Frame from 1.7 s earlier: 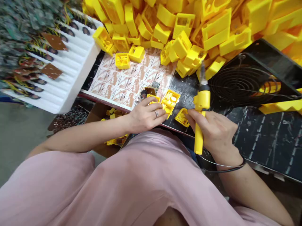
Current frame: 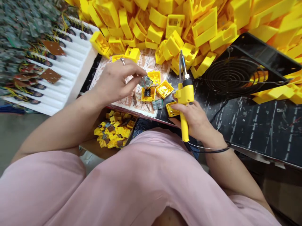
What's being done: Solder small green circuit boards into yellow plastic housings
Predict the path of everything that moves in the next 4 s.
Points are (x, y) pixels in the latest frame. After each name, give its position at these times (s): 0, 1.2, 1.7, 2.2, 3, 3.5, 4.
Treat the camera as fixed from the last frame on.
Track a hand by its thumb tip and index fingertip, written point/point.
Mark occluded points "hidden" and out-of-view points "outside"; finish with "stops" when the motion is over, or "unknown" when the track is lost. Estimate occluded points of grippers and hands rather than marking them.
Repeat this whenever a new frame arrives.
yellow soldering gun: (185, 99) (221, 124) (220, 140) (215, 142) (207, 145) (219, 143) hidden
left hand: (141, 77)/(146, 75) (166, 95)/(163, 102) (165, 100)/(162, 105) (166, 100)/(160, 104) (165, 100)/(161, 104) (165, 100)/(161, 104) (167, 104)/(164, 104)
right hand: (172, 116)/(170, 107) (193, 132)/(200, 115) (208, 133)/(220, 120) unknown

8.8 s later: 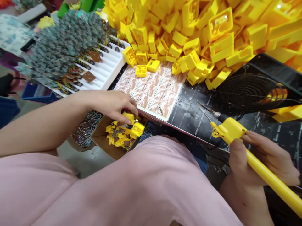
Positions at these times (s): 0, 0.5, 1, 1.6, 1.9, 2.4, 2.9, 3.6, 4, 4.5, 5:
yellow soldering gun: (249, 144) (245, 134) (240, 124) (204, 103) (203, 109) (197, 103) (191, 102) (201, 107) (203, 107) (206, 98) (207, 109)
yellow plastic housing: (141, 71) hidden hidden (162, 95) (183, 114) stops
yellow plastic housing: (153, 65) (159, 71) (181, 103) (189, 109) (188, 114) (186, 115) (187, 116) (190, 117) (191, 117) (191, 114) (191, 114)
yellow plastic housing: (129, 56) (129, 56) (129, 56) (129, 56) (129, 56) (154, 85) (166, 101) (173, 109) stops
green circuit board with wired parts: hidden hidden hidden hidden hidden hidden hidden hidden (91, 38) (175, 103) (179, 110)
brown circuit board: (95, 56) (95, 56) (95, 56) (95, 56) (95, 56) (95, 56) (95, 56) (95, 55) (84, 46) hidden hidden
left hand: (133, 118)/(137, 117) (162, 79)/(160, 68) (178, 92)/(181, 83) (166, 101)/(164, 87) (165, 83)/(162, 73) (150, 80)/(156, 75) (162, 106)/(169, 94) (93, 42)/(96, 49) (93, 31)/(94, 42) (172, 96)/(170, 111) (177, 100)/(182, 96)

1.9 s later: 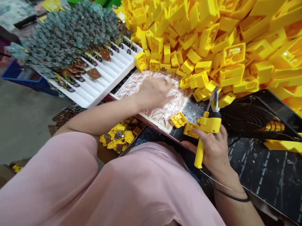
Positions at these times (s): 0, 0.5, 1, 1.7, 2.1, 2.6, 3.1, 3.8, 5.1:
yellow soldering gun: (208, 129) (202, 121) (196, 119) (206, 126) (208, 127) (217, 123) (217, 134) (226, 142) (188, 113)
yellow plastic housing: (191, 130) (189, 131) (191, 132) (193, 134) (195, 133) (208, 135) stops
yellow plastic housing: (141, 62) (160, 94) (169, 111) (175, 120) (175, 120) (175, 120) (175, 120) (175, 120) (170, 116)
green circuit board with wired parts: hidden hidden hidden hidden (107, 38) (183, 120) (188, 128) (193, 134) hidden
brown circuit board: (105, 55) (105, 55) (105, 55) (105, 54) (97, 44) hidden hidden hidden hidden
left hand: (172, 95)/(170, 84) (157, 89)/(163, 84) (166, 116)/(173, 105) (107, 42)/(108, 48) (110, 32)/(108, 42) (182, 113)/(176, 125) (190, 121)/(191, 114) (178, 132)/(188, 122) (164, 112)/(164, 112)
right hand: (187, 136)/(191, 129) (179, 129)/(186, 121) (182, 127)/(183, 120) (189, 131)/(191, 121) (189, 131)/(193, 122) (188, 126)/(193, 125) (186, 131)/(202, 129) (194, 136)/(211, 135) (174, 122)/(174, 115)

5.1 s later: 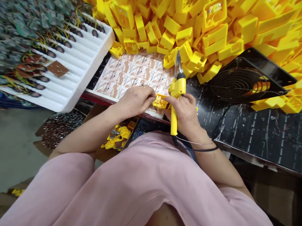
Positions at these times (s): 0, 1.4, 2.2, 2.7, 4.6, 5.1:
yellow soldering gun: (177, 93) (221, 133) (203, 135) (216, 126) hidden (221, 123)
yellow plastic housing: (160, 102) (168, 104) stops
brown circuit board: (57, 68) (57, 68) (57, 68) (57, 68) (57, 68) (48, 63)
left hand: (152, 98)/(153, 99) (159, 103)/(158, 103) (159, 102)/(158, 102) (158, 101)/(157, 102) (121, 76)/(127, 78) unknown
right hand: (165, 107)/(163, 98) (199, 131)/(212, 113) (189, 134)/(195, 136) (197, 126)/(217, 110) unknown

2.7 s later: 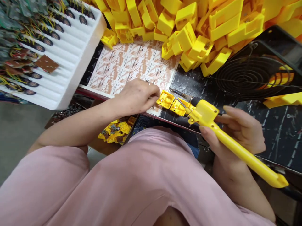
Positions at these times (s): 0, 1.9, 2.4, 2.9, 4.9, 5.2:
yellow soldering gun: (217, 127) hidden (224, 123) (224, 120) (242, 150) (223, 149)
brown circuit board: (47, 64) (47, 64) (36, 59) (26, 53) stops
left hand: (155, 97)/(155, 97) (113, 70)/(120, 72) unknown

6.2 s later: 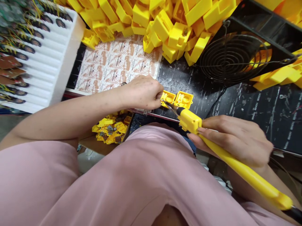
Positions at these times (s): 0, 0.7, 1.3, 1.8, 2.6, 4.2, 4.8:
yellow soldering gun: (207, 136) (209, 137) (214, 135) (218, 132) hidden hidden (210, 96)
left hand: (155, 99)/(154, 101) (154, 99)/(153, 101) (155, 99)/(154, 101) (156, 94)/(153, 98) (159, 90)/(157, 92) (162, 89)/(159, 94) (155, 113)/(168, 94)
right hand: (193, 134)/(200, 136) (196, 137)/(197, 132) (204, 135)/(205, 137) (198, 128)/(207, 121) unknown

